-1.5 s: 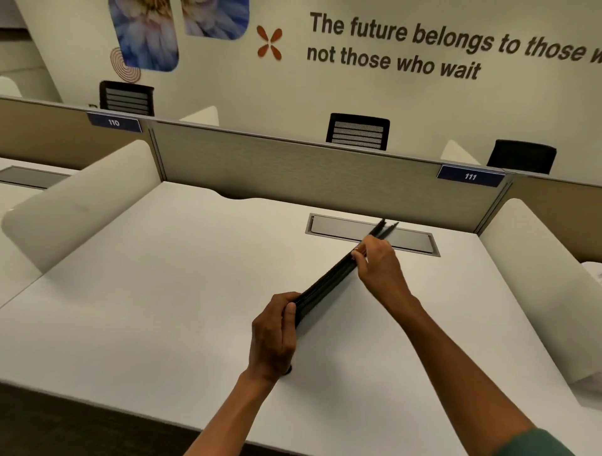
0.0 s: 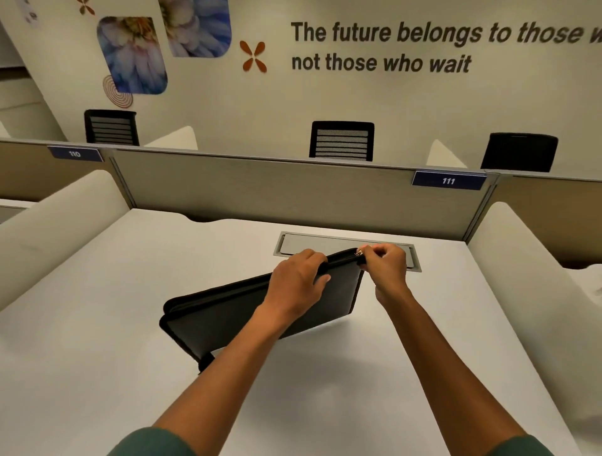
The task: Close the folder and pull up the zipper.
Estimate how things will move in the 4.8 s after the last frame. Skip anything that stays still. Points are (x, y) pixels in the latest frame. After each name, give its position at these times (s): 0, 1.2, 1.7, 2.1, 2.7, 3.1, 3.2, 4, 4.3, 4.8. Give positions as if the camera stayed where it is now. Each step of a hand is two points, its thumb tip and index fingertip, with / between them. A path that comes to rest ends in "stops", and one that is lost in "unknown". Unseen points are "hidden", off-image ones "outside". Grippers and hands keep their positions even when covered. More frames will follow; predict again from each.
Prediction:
navy blue zippered folder: (268, 310) (297, 287) (300, 288) (302, 289) (301, 290) (306, 289) (306, 288) (311, 294) (322, 295) (336, 294)
left hand: (329, 274)/(324, 261) (265, 259)/(264, 261) (267, 261)/(263, 269) (269, 262)/(267, 271) (280, 269)/(284, 262) (280, 272)/(279, 281) (281, 270)/(278, 280) (312, 264)/(304, 258) (316, 266)/(311, 266) (329, 268)/(324, 269)
right hand: (364, 247)/(363, 251) (274, 213)/(283, 219) (297, 210)/(306, 213) (293, 209)/(303, 211) (277, 220)/(282, 219) (309, 202)/(315, 204) (309, 200)/(316, 202) (307, 229)/(309, 227) (338, 211)/(344, 211) (395, 188)/(401, 191)

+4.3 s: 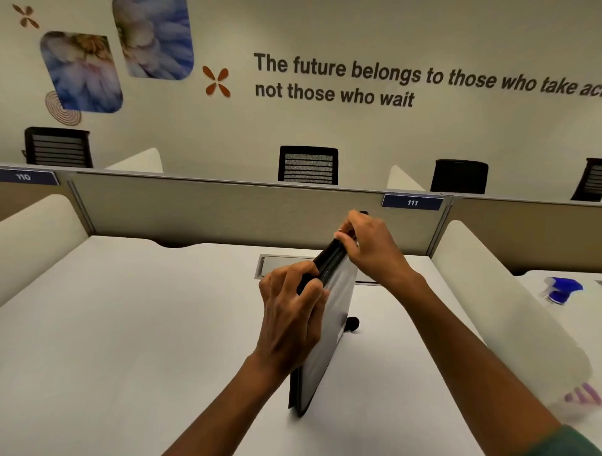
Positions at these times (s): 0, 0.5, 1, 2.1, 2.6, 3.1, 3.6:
navy blue zippered folder: (327, 315) (337, 313) (326, 310) (297, 365) (266, 364) stops
left hand: (322, 288)/(319, 288) (334, 289)/(331, 290) (329, 298)/(315, 259) (242, 354)/(244, 344) (219, 364)/(217, 360) (225, 354)/(223, 351) (234, 357)/(224, 337)
right hand: (333, 234)/(339, 234) (378, 211)/(383, 214) (324, 310)/(338, 271) (355, 343)/(363, 326) (315, 334)/(323, 322) (306, 344)/(320, 330) (303, 345)/(312, 333)

